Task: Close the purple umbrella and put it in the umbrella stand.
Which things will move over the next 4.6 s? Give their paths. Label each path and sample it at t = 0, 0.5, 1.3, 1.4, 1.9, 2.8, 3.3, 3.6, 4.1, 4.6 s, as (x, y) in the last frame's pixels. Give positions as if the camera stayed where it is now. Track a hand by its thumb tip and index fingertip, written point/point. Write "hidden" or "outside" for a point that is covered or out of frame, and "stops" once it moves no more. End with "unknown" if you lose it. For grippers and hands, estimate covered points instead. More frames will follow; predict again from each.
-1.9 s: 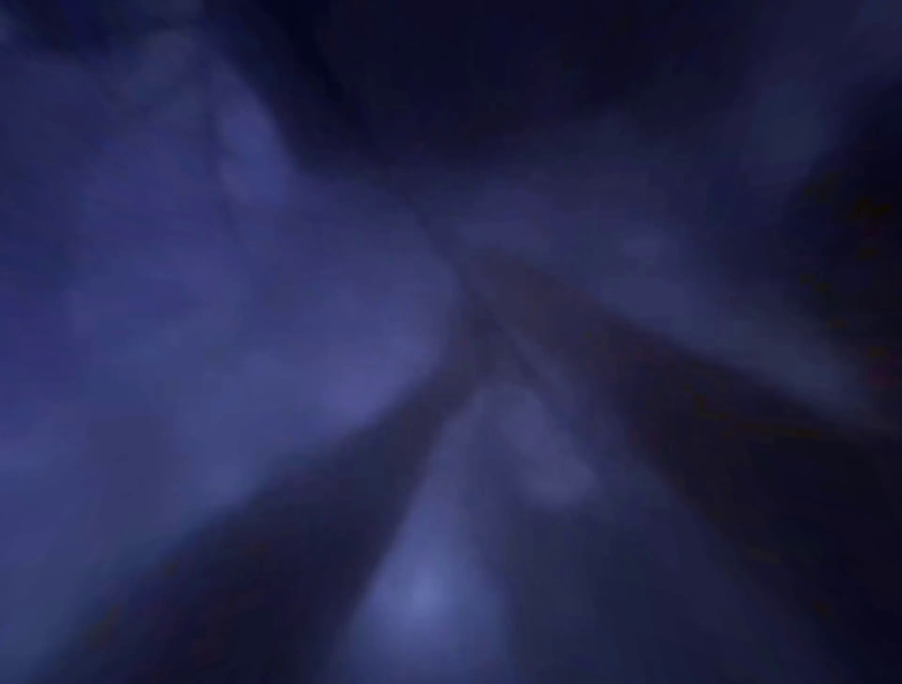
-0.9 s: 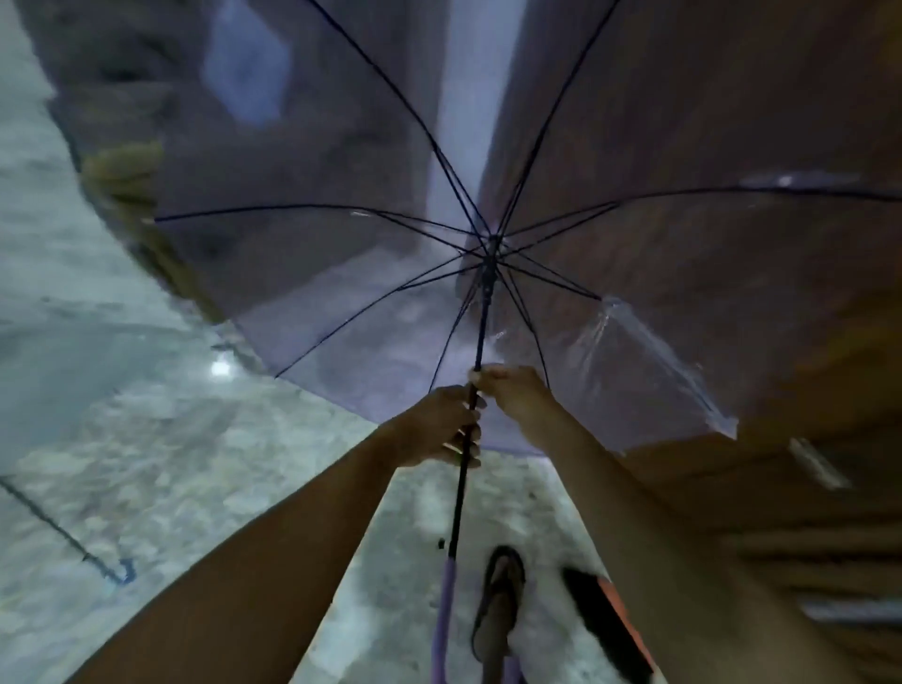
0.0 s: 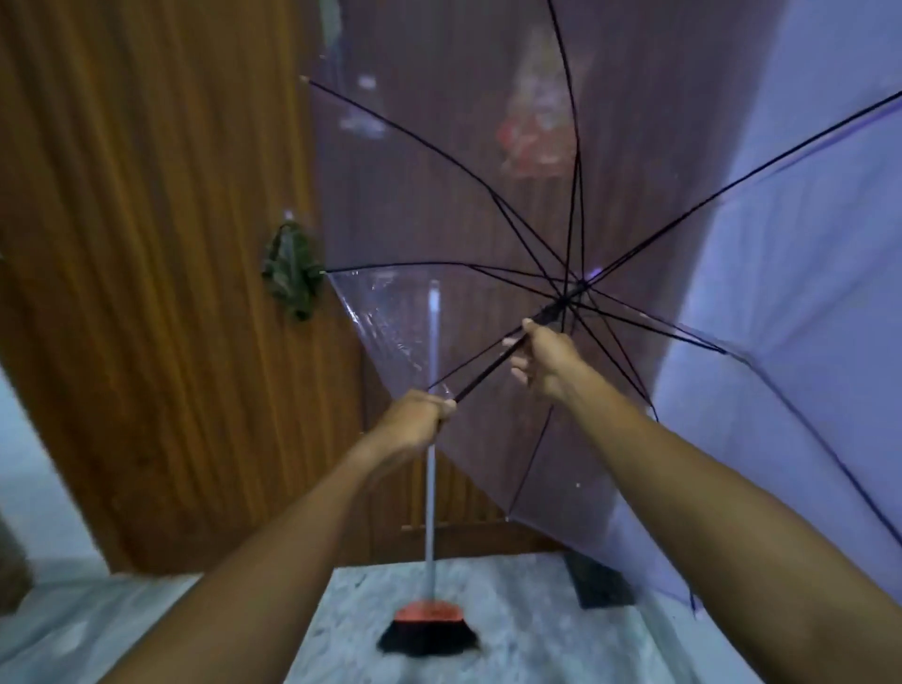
purple umbrella: (547, 316) (762, 284) (761, 245) (747, 238) (834, 228) (746, 260) (806, 217) (769, 243) (635, 261) (683, 323)
left hand: (466, 407)/(446, 437) (661, 382)/(668, 410) (656, 350)/(653, 378) (670, 340)/(667, 367) (689, 370)/(683, 403) (669, 327)/(685, 364) (759, 367)/(725, 417) (796, 392)/(746, 428) (675, 270)/(649, 275) (686, 317)/(641, 322)
right hand: (526, 326)/(513, 333) (717, 305)/(709, 309) (698, 287)/(706, 287) (676, 299)/(690, 305) (751, 283)/(763, 279) (705, 339)/(681, 338) (806, 178)/(773, 241) (756, 270)/(759, 255) (651, 327)/(660, 288) (735, 363)/(707, 340)

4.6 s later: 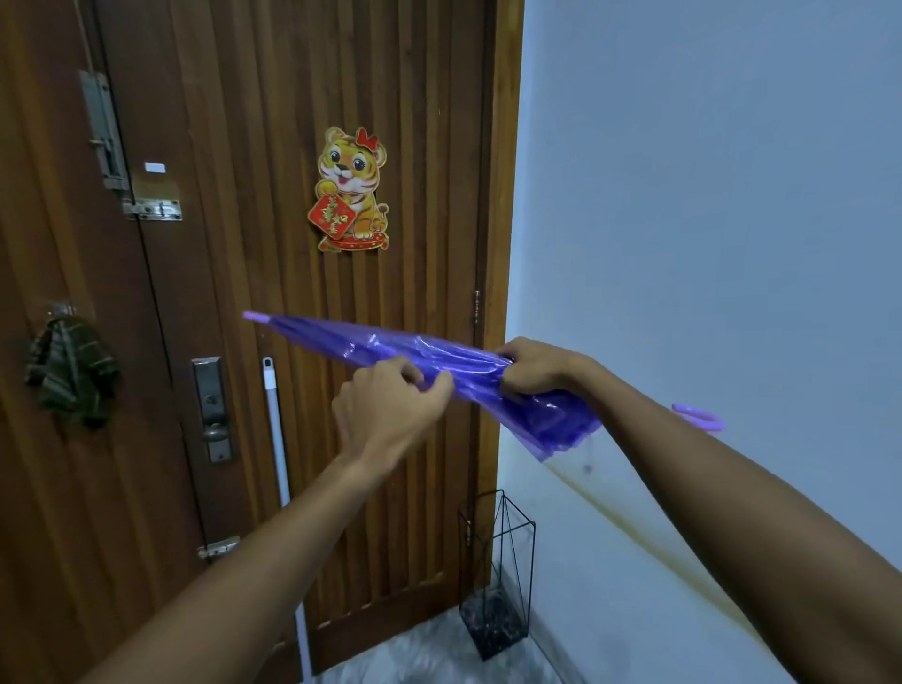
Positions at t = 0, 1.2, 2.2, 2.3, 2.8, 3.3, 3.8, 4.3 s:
purple umbrella: (465, 372) (409, 434) (408, 444) (409, 443) (380, 431) (371, 421) (379, 423) (374, 431)
left hand: (453, 371)/(426, 379) (442, 435)/(439, 417) (446, 453)/(439, 421) (445, 454)/(442, 427) (407, 411)/(409, 404) (401, 402)/(394, 401) (407, 407)/(402, 399) (404, 413)/(402, 414)
right hand: (504, 399)/(486, 383) (506, 297)/(493, 299) (466, 319)/(463, 302) (468, 322)/(464, 311) (519, 309)/(513, 303) (467, 369)/(463, 355) (428, 355)/(426, 369) (445, 368)/(449, 383)

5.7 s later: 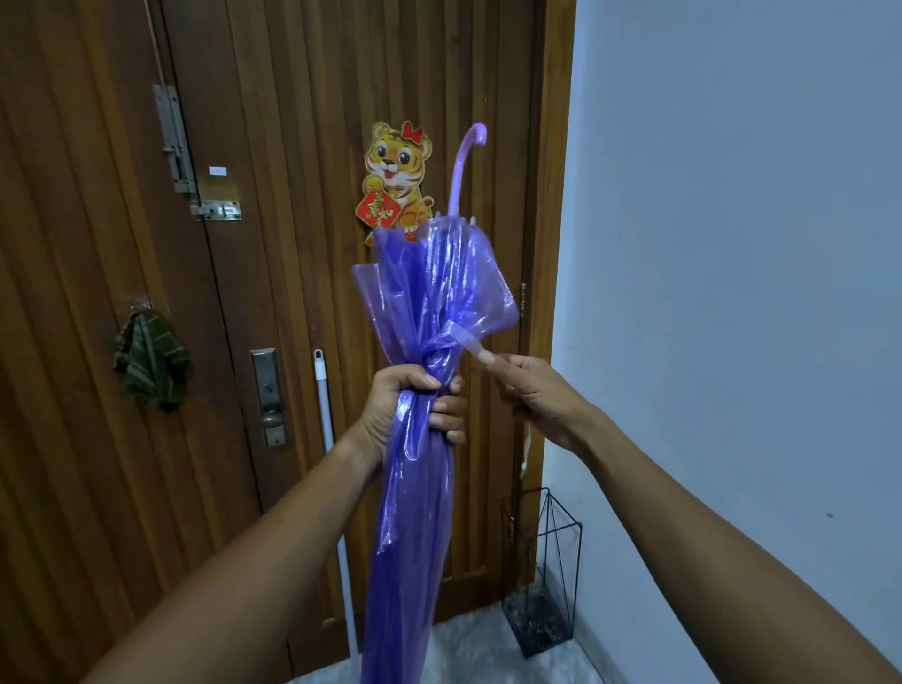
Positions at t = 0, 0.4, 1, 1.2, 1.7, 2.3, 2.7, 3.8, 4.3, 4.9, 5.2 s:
purple umbrella: (420, 416) (456, 409) (447, 390) (440, 395) (449, 409) (432, 421) (460, 415) (458, 416) (430, 408) (455, 408) (434, 406)
left hand: (445, 390)/(460, 392) (472, 384)/(517, 421) (468, 397)/(460, 392) (454, 400)/(450, 388) (466, 404)/(497, 405) (444, 423)/(452, 405) (473, 416)/(517, 418) (475, 422)/(492, 427) (451, 437)/(443, 419) (462, 426)/(466, 404) (470, 426)/(415, 378)
right hand: (477, 352)/(473, 374) (483, 345)/(479, 341) (456, 346)/(474, 325) (488, 339)/(522, 358) (480, 340)/(483, 320) (483, 356)/(515, 375) (492, 359)/(485, 350) (478, 365)/(469, 359) (463, 375)/(478, 384) (470, 362)/(482, 368) (429, 378)/(450, 382)

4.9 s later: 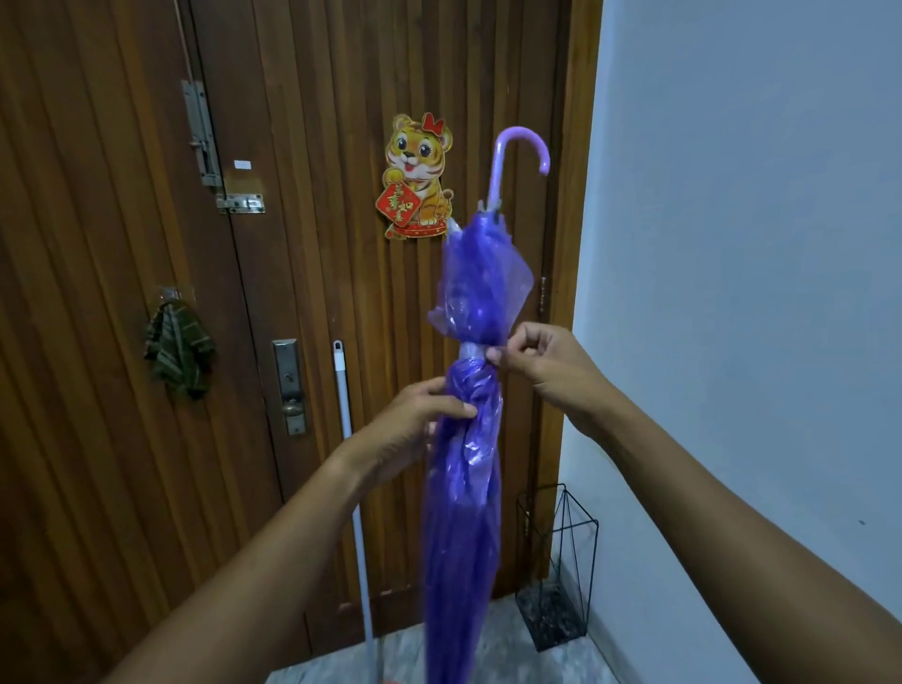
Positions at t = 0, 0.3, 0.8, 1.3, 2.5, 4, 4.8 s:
purple umbrella: (471, 402) (449, 399) (448, 391) (441, 384) (535, 359) (560, 476) (560, 458)
left hand: (478, 420)/(482, 398) (485, 419)/(432, 370) (474, 380)/(464, 372) (452, 363)/(444, 334) (536, 362)/(533, 348) (556, 472)/(559, 475) (541, 465)/(537, 468)
right hand: (487, 356)/(499, 362) (445, 371)/(466, 376) (474, 344)/(477, 351) (470, 341)/(466, 339) (544, 345)/(543, 339) (560, 491)/(562, 496) (560, 465)/(566, 468)

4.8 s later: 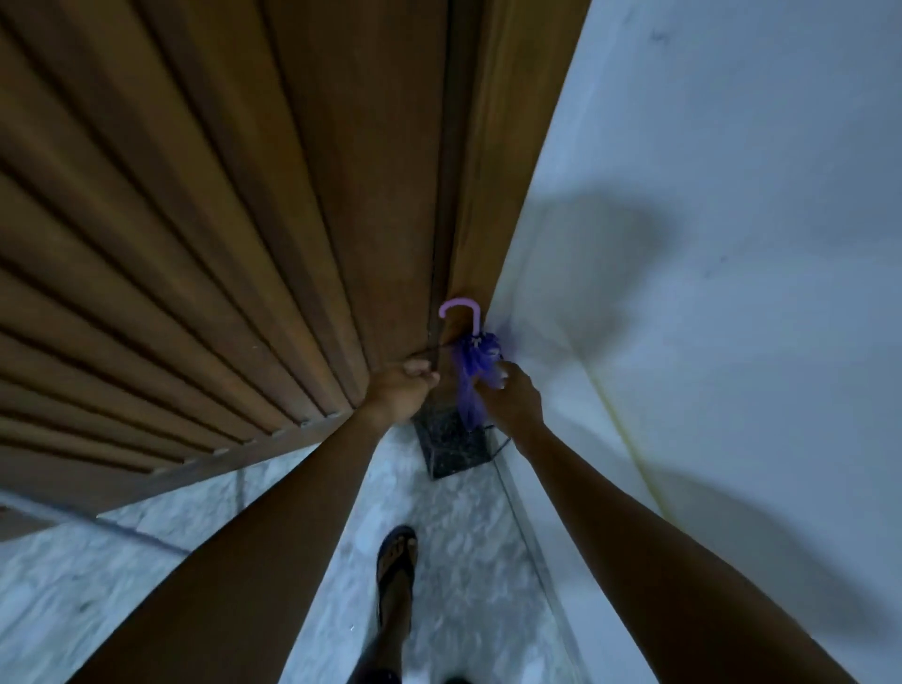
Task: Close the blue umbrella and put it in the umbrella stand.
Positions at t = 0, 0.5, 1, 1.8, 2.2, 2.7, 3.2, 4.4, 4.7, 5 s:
purple umbrella: (475, 369) (449, 387) stops
left hand: (433, 379)/(428, 372) outside unknown
right hand: (475, 378)/(489, 370) outside/(154, 630) unknown

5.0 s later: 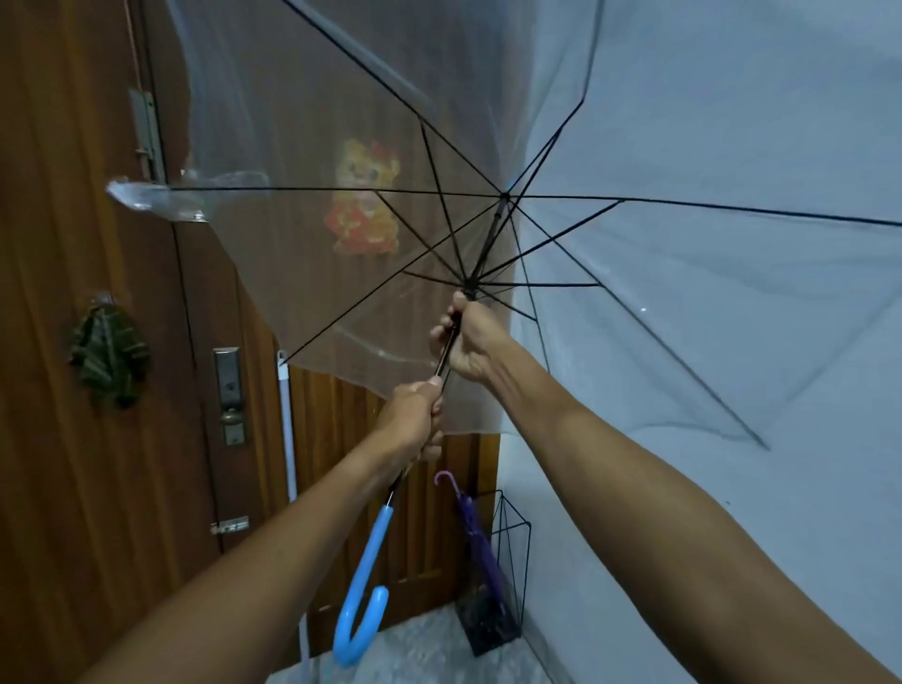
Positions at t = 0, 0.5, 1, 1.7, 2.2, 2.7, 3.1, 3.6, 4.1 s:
clear blue umbrella: (472, 282) (519, 274) (524, 282) (475, 319) (447, 319) (445, 303) (464, 308) (395, 304) (386, 319)
left hand: (435, 379)/(433, 407) (451, 411)/(453, 443) (471, 406)/(479, 443) (452, 395)/(451, 423) (418, 381)/(429, 406) (420, 385)/(426, 423) (461, 417)/(438, 468) (446, 297)/(414, 313) (421, 319)/(415, 328)
right hand: (456, 298)/(454, 312) (502, 297)/(508, 300) (504, 319)/(512, 318) (450, 373)/(431, 374) (442, 373)/(426, 380) (445, 255)/(494, 299) (448, 334)/(458, 320) (413, 388)/(405, 354) (384, 412)/(413, 333)

